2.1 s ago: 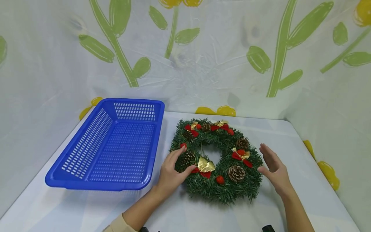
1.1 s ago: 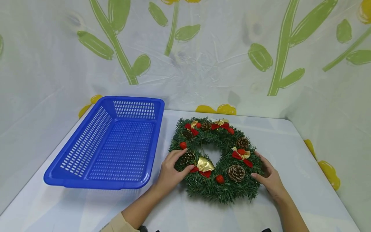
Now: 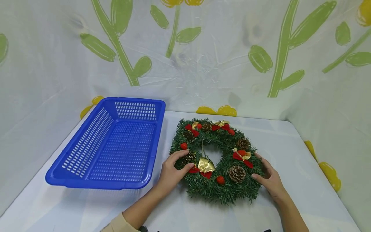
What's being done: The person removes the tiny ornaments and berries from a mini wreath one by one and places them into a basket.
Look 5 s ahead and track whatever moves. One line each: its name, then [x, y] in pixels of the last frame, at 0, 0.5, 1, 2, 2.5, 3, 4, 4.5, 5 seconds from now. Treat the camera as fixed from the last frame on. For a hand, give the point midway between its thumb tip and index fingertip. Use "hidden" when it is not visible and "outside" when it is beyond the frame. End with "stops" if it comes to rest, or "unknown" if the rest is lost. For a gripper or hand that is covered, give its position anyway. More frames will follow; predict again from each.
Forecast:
small gold-tipped pine cone: [189, 159] [189, 159] [189, 158] [191, 155] [186, 159] [169, 157] [147, 119] [144, 113] [142, 108]
left hand: [191, 159] [191, 159] [190, 158] [190, 156] [184, 159] [170, 158] [144, 118] [141, 111] [140, 106]

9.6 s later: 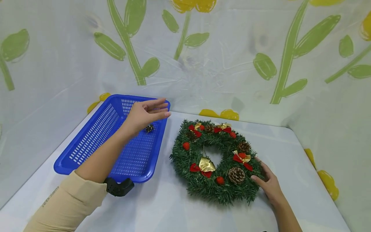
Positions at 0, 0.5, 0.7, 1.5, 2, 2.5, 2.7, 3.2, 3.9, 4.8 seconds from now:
red berry ornament: [186, 146] [186, 146] [186, 146] [186, 146] [186, 146] [186, 146] [186, 146] [186, 145] [187, 144] [188, 138]
left hand: [166, 107] [173, 123] [178, 128] [189, 138] [187, 141] [188, 145] [188, 145] [188, 144] [191, 144] [193, 139]

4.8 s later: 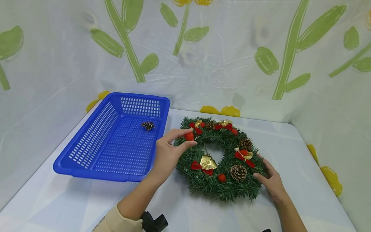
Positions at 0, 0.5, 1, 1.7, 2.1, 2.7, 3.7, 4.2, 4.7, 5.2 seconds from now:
red berry ornament: [189, 136] [188, 137] [183, 132] [163, 128] [157, 122] [142, 106] [136, 108] [136, 118] [137, 123] [137, 123]
left hand: [194, 137] [193, 138] [186, 133] [165, 128] [157, 121] [141, 105] [135, 108] [134, 119] [134, 123] [135, 123]

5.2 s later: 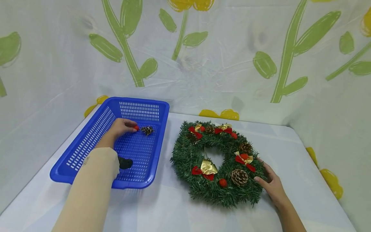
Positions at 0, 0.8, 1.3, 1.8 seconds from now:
left hand: [134, 127] [138, 113] [144, 106] [158, 99]

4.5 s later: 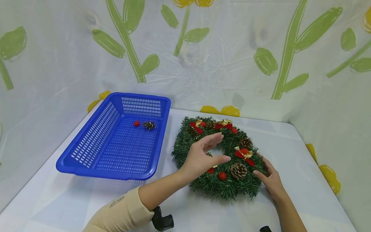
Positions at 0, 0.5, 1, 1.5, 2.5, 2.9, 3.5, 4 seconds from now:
red berry ornament: [222, 176] [222, 176] [222, 176] [222, 176] [222, 176] [222, 173] [221, 165] [214, 155]
left hand: [225, 146] [228, 163] [227, 172] [227, 175] [225, 177] [225, 174] [222, 165] [217, 158]

